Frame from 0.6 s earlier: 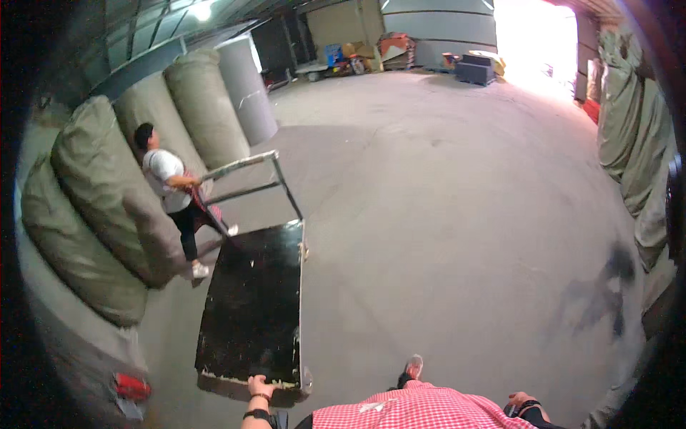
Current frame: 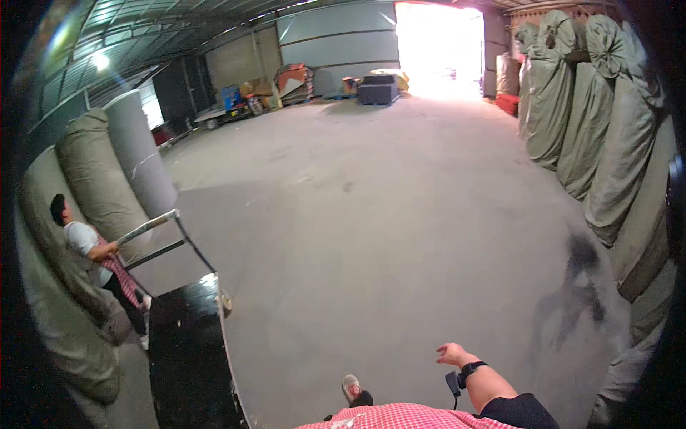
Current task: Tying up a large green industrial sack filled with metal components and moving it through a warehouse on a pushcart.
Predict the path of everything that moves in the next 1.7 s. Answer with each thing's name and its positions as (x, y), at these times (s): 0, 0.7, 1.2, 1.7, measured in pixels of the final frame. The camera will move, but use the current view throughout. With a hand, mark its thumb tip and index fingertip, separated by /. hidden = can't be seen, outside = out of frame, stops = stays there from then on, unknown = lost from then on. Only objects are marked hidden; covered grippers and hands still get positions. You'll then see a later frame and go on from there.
black platform pushcart with metal handle: (191, 354) (208, 294) stops
left hand: (272, 420)/(264, 415) (294, 352)/(282, 350) (297, 320)/(289, 321) (281, 241)/(274, 246)
right hand: (438, 363)/(439, 351) (465, 298)/(469, 296) (414, 246)/(414, 246) (425, 223)/(426, 222)

